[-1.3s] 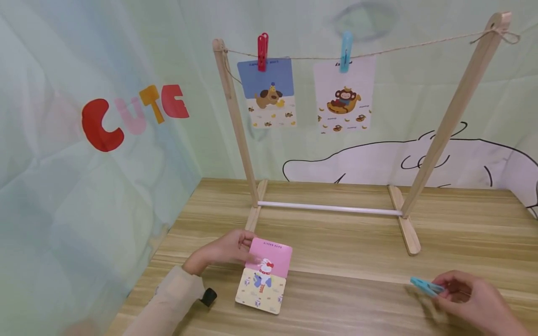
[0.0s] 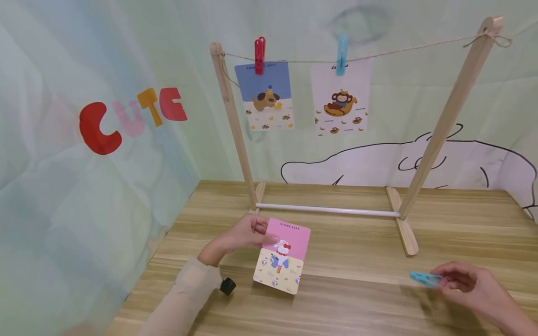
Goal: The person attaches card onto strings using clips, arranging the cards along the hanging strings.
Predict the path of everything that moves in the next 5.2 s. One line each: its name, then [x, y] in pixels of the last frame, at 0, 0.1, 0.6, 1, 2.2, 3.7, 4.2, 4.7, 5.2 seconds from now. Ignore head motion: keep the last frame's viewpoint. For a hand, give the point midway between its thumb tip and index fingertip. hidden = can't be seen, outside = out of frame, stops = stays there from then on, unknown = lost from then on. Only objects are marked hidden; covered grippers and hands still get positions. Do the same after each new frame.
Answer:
pink and yellow cartoon card: [282, 256] [283, 255] [291, 248] [301, 243] [320, 236] [354, 212] [370, 197] [377, 189] [385, 182]
light blue plastic clothespin: [426, 279] [426, 278] [425, 272] [425, 267] [433, 249] [450, 215] [461, 195] [467, 183] [473, 171]
left hand: [269, 236] [269, 235] [276, 228] [286, 223] [303, 216] [336, 193] [349, 179] [355, 172] [363, 163]
right hand: [421, 279] [421, 278] [420, 272] [421, 266] [428, 249] [448, 212] [459, 192] [465, 177] [469, 166]

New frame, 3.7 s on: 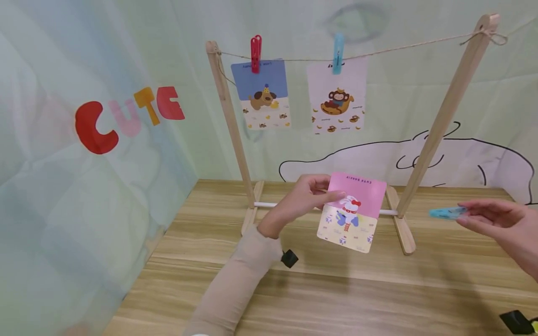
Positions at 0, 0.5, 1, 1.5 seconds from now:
pink and yellow cartoon card: [351, 211] [366, 196] [374, 187] [381, 181]
light blue plastic clothespin: [447, 214] [458, 194] [464, 181] [469, 170]
left hand: [333, 191] [346, 177] [352, 171] [360, 162]
right hand: [445, 211] [455, 191] [462, 176] [466, 164]

